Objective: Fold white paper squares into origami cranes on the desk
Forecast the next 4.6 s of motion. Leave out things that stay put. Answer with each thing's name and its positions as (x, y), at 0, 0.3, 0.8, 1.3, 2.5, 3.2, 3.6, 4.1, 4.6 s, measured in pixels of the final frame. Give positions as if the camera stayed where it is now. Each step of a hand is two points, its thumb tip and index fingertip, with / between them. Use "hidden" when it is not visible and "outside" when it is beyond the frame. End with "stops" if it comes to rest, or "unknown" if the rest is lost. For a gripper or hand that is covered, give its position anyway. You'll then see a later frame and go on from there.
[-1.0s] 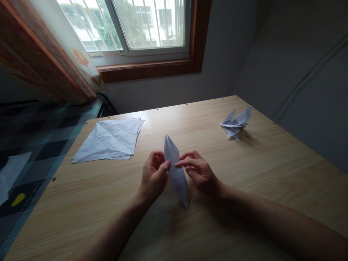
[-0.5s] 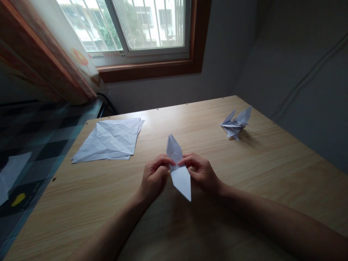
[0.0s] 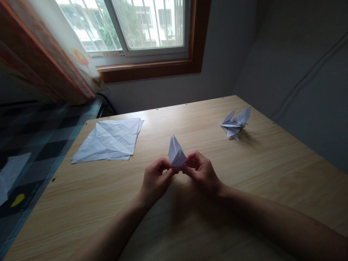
white origami crane: (177, 154) (175, 157) (177, 160) (176, 164) (180, 157) (178, 158) (178, 160) (175, 165) (177, 173)
left hand: (178, 168)/(173, 171) (177, 166)/(167, 168) (175, 165)/(171, 156) (173, 162)/(168, 162) (179, 168)/(179, 164) (177, 167)/(175, 165) (177, 167)/(168, 162) (177, 164)/(169, 152) (179, 166)/(180, 160)
right hand: (180, 168)/(184, 163) (180, 169)/(180, 154) (180, 169)/(179, 169) (177, 174)/(178, 170) (179, 172)/(182, 160) (180, 170)/(186, 161) (180, 169)/(185, 159) (182, 171)/(183, 159) (184, 170)/(186, 156)

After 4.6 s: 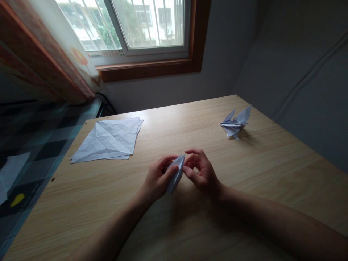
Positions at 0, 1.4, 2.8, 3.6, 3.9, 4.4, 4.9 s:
left hand: (179, 166)/(180, 160) (181, 169)/(178, 169) (184, 172)/(178, 171) (177, 164)/(173, 170) (178, 165)/(171, 168) (179, 165)/(167, 168) (181, 169)/(171, 165)
right hand: (184, 170)/(185, 156) (187, 164)/(190, 163) (189, 163)/(190, 164) (190, 164)/(190, 166) (188, 167)/(188, 169) (186, 165)/(186, 165) (183, 161)/(184, 166)

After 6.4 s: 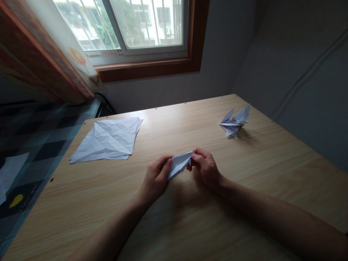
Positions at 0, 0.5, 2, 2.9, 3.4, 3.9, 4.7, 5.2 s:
white origami crane: (179, 164) (178, 161) (183, 151) (183, 148) (217, 121) (217, 118) stops
creased white paper square: (107, 139) (107, 139) (107, 139) (107, 139) (107, 139) (107, 139) (105, 139) (170, 157)
left hand: (172, 161)/(177, 162) (170, 162)/(167, 156) (159, 151)/(162, 156) (157, 148)/(156, 154) (159, 151)/(158, 158) (144, 150)/(134, 141) (121, 147)/(119, 150) (197, 181)/(193, 187)
right hand: (191, 154)/(190, 161) (187, 158)/(188, 160) (206, 145)/(208, 147) (207, 142)/(208, 143) (228, 125)/(232, 127) (228, 130)/(236, 130) (224, 131)/(230, 132) (202, 150)/(200, 137)

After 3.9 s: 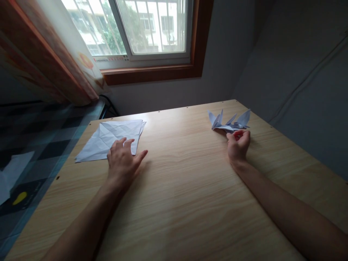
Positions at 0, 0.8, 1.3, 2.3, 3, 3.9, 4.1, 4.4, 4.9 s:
creased white paper square: (111, 139) (113, 139) (174, 158) (180, 162) (183, 164) (182, 132) (178, 134) (183, 166) (181, 159)
left hand: (148, 151)/(138, 142) (126, 148)/(124, 150) (198, 182)/(195, 188) (178, 156)/(172, 138) (171, 157)/(165, 143) (156, 133)/(157, 129) (153, 140)/(153, 135) (158, 177)/(165, 180) (156, 177)/(157, 178)
right hand: (228, 134)/(237, 134) (225, 135)/(231, 136) (204, 152)/(202, 140) (213, 232)/(193, 188) (201, 154)/(197, 133) (199, 120)/(204, 118) (205, 141)/(210, 137) (210, 170)/(206, 167) (210, 165)/(210, 168)

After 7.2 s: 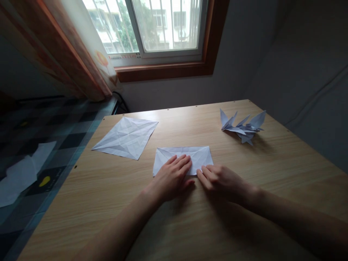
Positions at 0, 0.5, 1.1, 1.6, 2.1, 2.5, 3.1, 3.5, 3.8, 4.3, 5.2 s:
creased white paper square: (183, 159) (178, 157) (180, 154) (179, 154) (186, 146) (189, 153) (189, 160) (190, 158) (189, 158) (189, 159) (189, 143)
left hand: (192, 181)/(193, 165) (180, 171)/(180, 172) (177, 163)/(176, 160) (182, 169)/(186, 164) (177, 158)/(178, 159) (177, 153)/(165, 138) (180, 167)/(183, 155) (182, 166)/(184, 152) (181, 168)/(189, 159) (185, 172)/(187, 160) (180, 156)/(176, 148)
right hand: (204, 175)/(204, 179) (201, 168)/(195, 169) (199, 160)/(194, 154) (210, 157)/(201, 156) (213, 154)/(210, 137) (213, 157)/(202, 150) (202, 168)/(198, 168) (202, 158)/(197, 149) (200, 161)/(194, 158) (215, 153)/(208, 157) (218, 150)/(212, 137)

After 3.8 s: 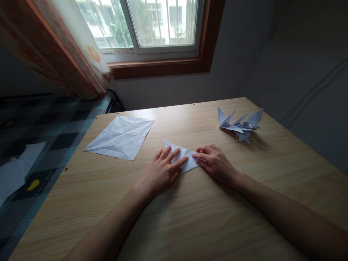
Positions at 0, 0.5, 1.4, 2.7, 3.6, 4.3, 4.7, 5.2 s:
creased white paper square: (186, 158) (187, 159) (186, 143) (182, 150) (182, 149) (185, 149) (191, 152) (190, 153)
left hand: (179, 169)/(187, 158) (182, 173)/(185, 160) (177, 156)/(173, 148) (196, 176)/(179, 138) (195, 175)/(179, 140) unknown
right hand: (197, 161)/(192, 157) (213, 153)/(206, 157) (216, 149)/(209, 136) (183, 166)/(184, 147) (186, 163)/(185, 145) (189, 162)/(193, 136) (188, 153)/(202, 132) (189, 151)/(192, 151)

